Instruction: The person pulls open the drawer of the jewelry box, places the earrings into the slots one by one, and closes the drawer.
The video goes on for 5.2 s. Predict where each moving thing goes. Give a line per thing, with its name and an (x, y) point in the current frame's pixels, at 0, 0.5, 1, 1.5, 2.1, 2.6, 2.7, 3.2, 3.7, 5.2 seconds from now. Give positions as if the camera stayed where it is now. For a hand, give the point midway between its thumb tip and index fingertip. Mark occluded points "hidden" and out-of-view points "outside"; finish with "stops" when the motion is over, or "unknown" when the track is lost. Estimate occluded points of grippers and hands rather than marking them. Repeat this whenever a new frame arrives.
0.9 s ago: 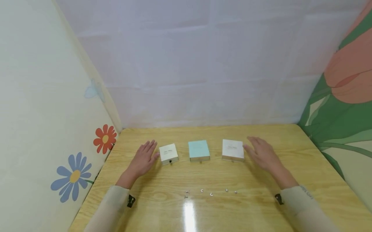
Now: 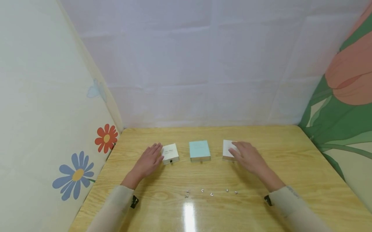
right hand: (235, 146) (226, 149) (218, 152) (208, 158) (198, 163) (190, 165) (189, 165) (182, 166) (177, 168) (172, 167)

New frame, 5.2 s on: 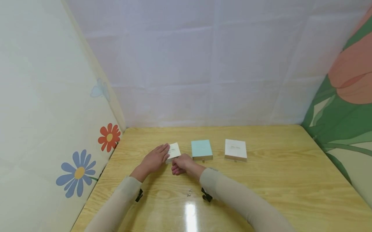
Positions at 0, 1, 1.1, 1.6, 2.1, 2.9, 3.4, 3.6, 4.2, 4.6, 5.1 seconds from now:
right hand: (174, 166) (174, 167) (174, 167) (175, 167) (175, 168) (175, 170) (176, 171) (176, 172) stops

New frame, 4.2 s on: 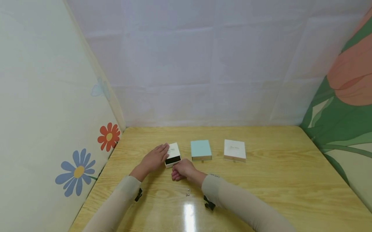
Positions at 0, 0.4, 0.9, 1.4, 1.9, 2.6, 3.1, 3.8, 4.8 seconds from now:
right hand: (175, 173) (175, 174) (175, 175) (175, 177) (175, 178) (175, 179) (176, 180) (184, 180) (189, 193)

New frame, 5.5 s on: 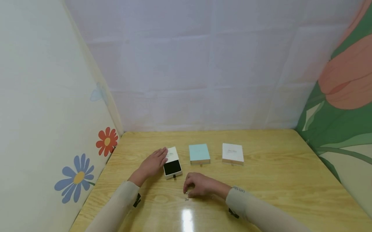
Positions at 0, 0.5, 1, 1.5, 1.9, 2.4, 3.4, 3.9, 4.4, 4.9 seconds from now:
small silver earring: (187, 194) (187, 192) (187, 188) (185, 182) (185, 179) (183, 175) (178, 168) (176, 169) stops
right hand: (189, 198) (189, 196) (189, 192) (188, 186) (187, 182) (185, 177) (180, 168) (178, 169) (176, 171) (176, 172)

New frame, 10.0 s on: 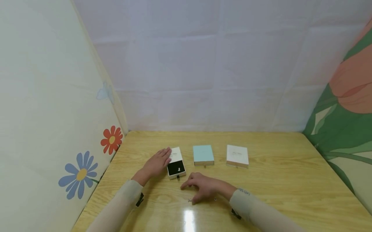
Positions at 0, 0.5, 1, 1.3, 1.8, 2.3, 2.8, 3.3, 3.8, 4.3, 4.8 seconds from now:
small silver earring: (189, 200) (189, 200) (189, 200) (187, 199) (186, 200) (185, 199) (184, 197) (182, 191) (182, 190) (180, 184) (178, 181)
right hand: (189, 198) (189, 202) (189, 203) (189, 204) (189, 204) (188, 203) (186, 199) (185, 194) (185, 193) (184, 187) (181, 183)

